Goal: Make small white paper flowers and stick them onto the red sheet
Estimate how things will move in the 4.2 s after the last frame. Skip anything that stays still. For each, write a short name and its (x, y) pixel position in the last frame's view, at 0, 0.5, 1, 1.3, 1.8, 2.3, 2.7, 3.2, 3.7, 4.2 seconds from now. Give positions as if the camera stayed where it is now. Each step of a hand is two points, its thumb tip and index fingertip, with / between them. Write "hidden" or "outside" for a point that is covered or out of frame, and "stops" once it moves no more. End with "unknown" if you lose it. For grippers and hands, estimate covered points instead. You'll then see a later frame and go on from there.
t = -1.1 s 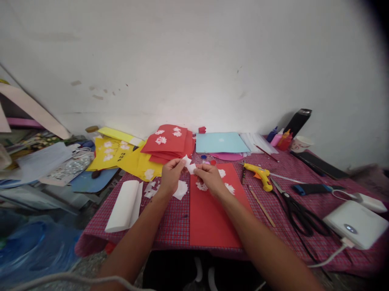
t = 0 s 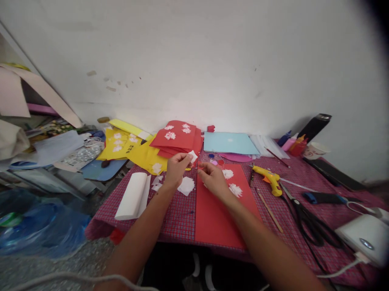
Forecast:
small stack of white paper squares: (193, 156) (201, 163) (197, 161) (190, 154) (195, 159) (203, 163) (203, 161) (203, 164) stops
single white paper square: hidden hidden (204, 163) (189, 180) hidden hidden hidden hidden hidden hidden
left hand: (192, 156)/(192, 158) (203, 165)/(202, 166) (194, 156)/(197, 161) (189, 156)/(188, 153) (194, 159)/(193, 155) (204, 167)/(203, 156) (203, 164)/(204, 163) (202, 163)/(200, 167) stops
right hand: (200, 170)/(197, 168) (205, 166)/(203, 165) (209, 164)/(209, 169) (194, 178)/(194, 184) (202, 168)/(199, 168) (206, 162)/(208, 167) (206, 164)/(208, 168) (209, 162)/(210, 165) (205, 164)/(207, 170) (207, 165)/(208, 167)

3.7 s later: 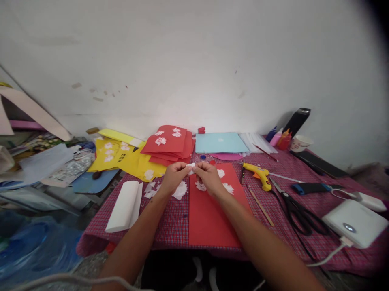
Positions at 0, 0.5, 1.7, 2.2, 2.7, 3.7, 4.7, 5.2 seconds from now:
small stack of white paper squares: (191, 167) (190, 167) (191, 166) (192, 167) (191, 165) (177, 159) (191, 166) (192, 165)
single white paper square: hidden hidden hidden hidden (196, 162) (176, 186) hidden hidden
left hand: (191, 166)/(190, 171) (191, 166)/(189, 170) (191, 167)/(190, 174) (191, 166)/(190, 172) (189, 165)/(187, 170) (177, 158)/(177, 162) (191, 166)/(191, 171) (192, 167)/(192, 173)
right hand: (193, 166)/(196, 172) (195, 167)/(197, 169) (197, 169)/(196, 171) (197, 167)/(198, 171) (198, 164)/(201, 167) (184, 188)/(178, 189) (191, 169)/(191, 169) (196, 167)/(194, 170)

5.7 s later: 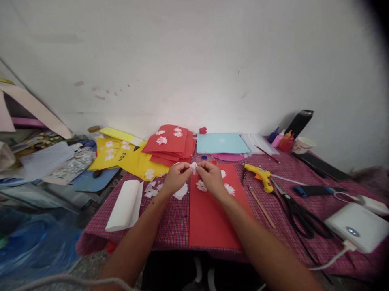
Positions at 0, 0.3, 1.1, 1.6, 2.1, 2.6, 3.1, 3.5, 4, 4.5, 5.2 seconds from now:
small stack of white paper squares: (194, 167) (194, 167) (193, 168) (188, 166) (176, 157) (176, 158) (179, 172) (178, 168) stops
single white paper square: hidden (197, 165) (198, 166) (199, 163) (180, 183) hidden hidden hidden hidden hidden hidden
left hand: (193, 169)/(192, 174) (191, 169)/(190, 173) (190, 170)/(190, 174) (186, 168)/(185, 171) (175, 161)/(174, 163) (175, 159)/(175, 162) (180, 175)/(177, 180) (174, 190)/(177, 190) (177, 197)/(174, 205) (220, 189)/(217, 199) (176, 171)/(177, 164)
right hand: (198, 167)/(198, 172) (200, 166)/(200, 169) (197, 166)/(200, 169) (201, 163)/(203, 167) (186, 181)/(180, 181) (200, 174)/(192, 175) (201, 173)/(195, 174) (202, 173)/(195, 174) (202, 166)/(202, 173) (219, 154)/(219, 167) (210, 158)/(215, 170)

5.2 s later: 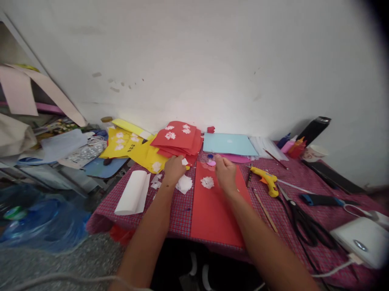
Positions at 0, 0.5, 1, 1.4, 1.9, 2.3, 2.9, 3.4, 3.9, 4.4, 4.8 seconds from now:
small stack of white paper squares: (185, 162) (185, 161) (198, 159) (207, 161) (206, 162) (205, 160) (205, 160) (204, 162) (203, 162) (204, 160) (210, 158)
left hand: (182, 165)/(184, 159) (185, 164)/(184, 159) (198, 160)/(197, 156) (205, 160)/(203, 160) (206, 161)/(204, 163) (205, 162)/(203, 162) (206, 162)/(204, 162) (203, 158)/(201, 160) (203, 161)/(201, 159) (201, 161)/(201, 160) (195, 160)/(196, 159)
right hand: (218, 156)/(221, 168) (217, 156)/(220, 169) (210, 161)/(209, 160) (209, 163)/(207, 163) (208, 163)/(208, 165) (208, 163)/(205, 159) (204, 165)/(204, 161) (205, 166)/(203, 162) (207, 163)/(204, 165) (210, 162)/(206, 164) (215, 159)/(211, 163)

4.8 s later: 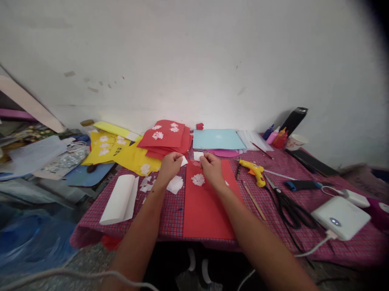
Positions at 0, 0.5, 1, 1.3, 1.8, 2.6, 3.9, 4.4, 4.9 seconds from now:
small stack of white paper squares: (198, 156) (194, 160) (191, 159) (191, 159) (192, 157) stops
left hand: (183, 159)/(184, 158) (185, 157)/(185, 155) (192, 159)/(191, 158) (190, 157)/(189, 155) (194, 162)/(192, 152) (193, 160)/(193, 152) (196, 162)/(196, 156) (197, 163)/(197, 156) (195, 159)/(196, 155)
right hand: (202, 157)/(200, 161) (198, 159)/(198, 159) (198, 160)/(196, 158) (195, 163)/(193, 157) (195, 162)/(195, 158) (196, 160)/(196, 163) stops

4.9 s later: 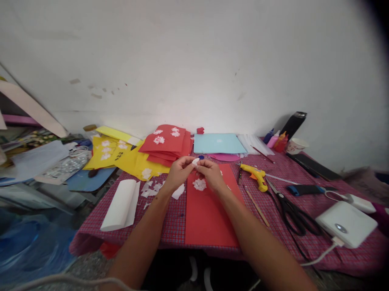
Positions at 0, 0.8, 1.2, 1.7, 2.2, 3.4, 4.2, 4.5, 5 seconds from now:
left hand: (196, 164)/(197, 159) (193, 164)/(191, 165) (193, 163)/(193, 161) (194, 164)/(192, 162) (194, 165)/(195, 164) stops

